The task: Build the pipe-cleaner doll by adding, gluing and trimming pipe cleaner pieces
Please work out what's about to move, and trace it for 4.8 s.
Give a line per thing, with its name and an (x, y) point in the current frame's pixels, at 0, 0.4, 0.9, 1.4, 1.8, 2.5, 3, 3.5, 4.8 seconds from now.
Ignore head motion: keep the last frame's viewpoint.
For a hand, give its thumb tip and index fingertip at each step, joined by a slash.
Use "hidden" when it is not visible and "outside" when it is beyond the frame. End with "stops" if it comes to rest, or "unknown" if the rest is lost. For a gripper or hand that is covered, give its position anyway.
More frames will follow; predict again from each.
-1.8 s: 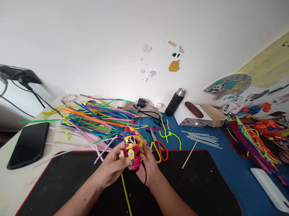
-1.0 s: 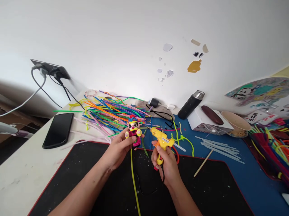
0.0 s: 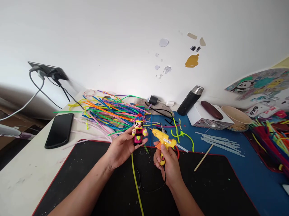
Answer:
multicolored pipe-cleaner doll: (139, 130) (136, 129) (132, 126) stops
yellow hot glue gun: (164, 141) (169, 152) (161, 154) stops
left hand: (136, 135)/(140, 128) (136, 133)/(137, 121) (134, 132)/(133, 122) (135, 133)/(134, 124) stops
right hand: (162, 143)/(154, 143) (164, 154)/(156, 157) (156, 159)/(153, 166) (155, 158)/(153, 167) (154, 158)/(154, 167) (154, 157)/(152, 168) (154, 157)/(152, 168) stops

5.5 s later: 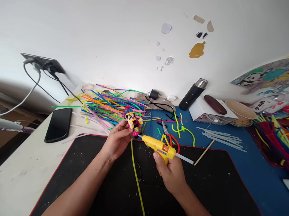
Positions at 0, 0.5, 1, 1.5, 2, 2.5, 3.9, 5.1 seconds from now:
yellow hot glue gun: (160, 149) (159, 148) (160, 149) (159, 147) (158, 147) (158, 147) (190, 150) (183, 146)
red lighter: hidden hidden hidden hidden hidden hidden (163, 162) (160, 156)
left hand: (134, 128)/(133, 119) (134, 128)/(134, 120) (135, 128)/(134, 119) (133, 126)/(134, 118) (132, 126)/(134, 120) (132, 127)/(135, 119) (131, 126)/(132, 117) (129, 124)/(130, 114)
right hand: (154, 153)/(153, 161) (153, 153)/(151, 159) (153, 153)/(151, 158) (153, 153)/(150, 157) (152, 151)/(147, 155) (152, 152)/(146, 154) (190, 144)/(181, 151) (159, 159)/(159, 157)

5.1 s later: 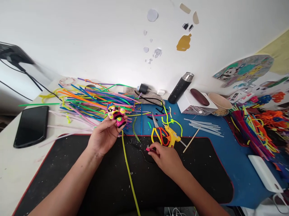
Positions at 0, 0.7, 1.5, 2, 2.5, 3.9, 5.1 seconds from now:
multicolored pipe-cleaner doll: (116, 115) (116, 115) (113, 115) (118, 116) (119, 116) (124, 119) (125, 118)
long yellow pipe cleaner: (129, 172) (128, 176) (136, 173) (142, 167) (132, 169) (142, 160) (145, 159)
left hand: (118, 120)/(118, 109) (117, 119)/(117, 109) (114, 118)/(111, 113) (118, 121)/(116, 115) (119, 121)/(116, 115) (124, 123)/(125, 117) (128, 126)/(123, 114)
right hand: (150, 152)/(150, 150) (120, 152)/(128, 147) (129, 151)/(134, 152) (124, 148)/(125, 151) (117, 149)/(116, 154) (133, 136)/(130, 144) (134, 134)/(131, 142)

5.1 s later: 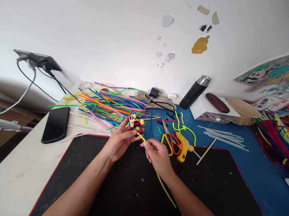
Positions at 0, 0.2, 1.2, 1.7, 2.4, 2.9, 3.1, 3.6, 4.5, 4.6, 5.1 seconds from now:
multicolored pipe-cleaner doll: (136, 123) (136, 123) (138, 125) (139, 127) (140, 129) (140, 131) (141, 132) (143, 134) stops
long yellow pipe cleaner: (157, 172) (157, 172) (158, 174) (159, 174) (161, 172) (164, 173) (166, 173) (174, 174) (161, 147) stops
left hand: (138, 131)/(134, 118) (139, 132)/(134, 118) (141, 135)/(137, 120) (141, 136)/(138, 122) (142, 138)/(141, 125) (142, 140)/(142, 125) (142, 142)/(142, 126) (143, 145)/(145, 128) (143, 147)/(145, 127) stops
right hand: (144, 140)/(141, 147) (143, 140)/(141, 148) (141, 139)/(141, 147) (141, 139)/(142, 147) (143, 140)/(146, 147) (144, 143)/(145, 146) (144, 145)/(148, 150) (148, 146)/(150, 148) (148, 146)/(152, 148) stops

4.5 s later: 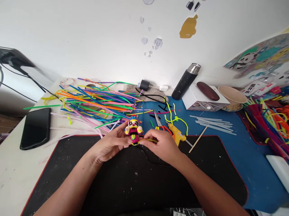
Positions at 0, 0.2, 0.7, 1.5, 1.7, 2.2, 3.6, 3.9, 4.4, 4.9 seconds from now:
long yellow pipe cleaner: (153, 140) (153, 140) (152, 140) (149, 140) (146, 140) (148, 155) (145, 171) stops
right hand: (139, 140)/(144, 142) (139, 140)/(144, 142) (139, 140)/(144, 142) (137, 138)/(141, 141) (137, 137)/(141, 141) (136, 137)/(138, 143) stops

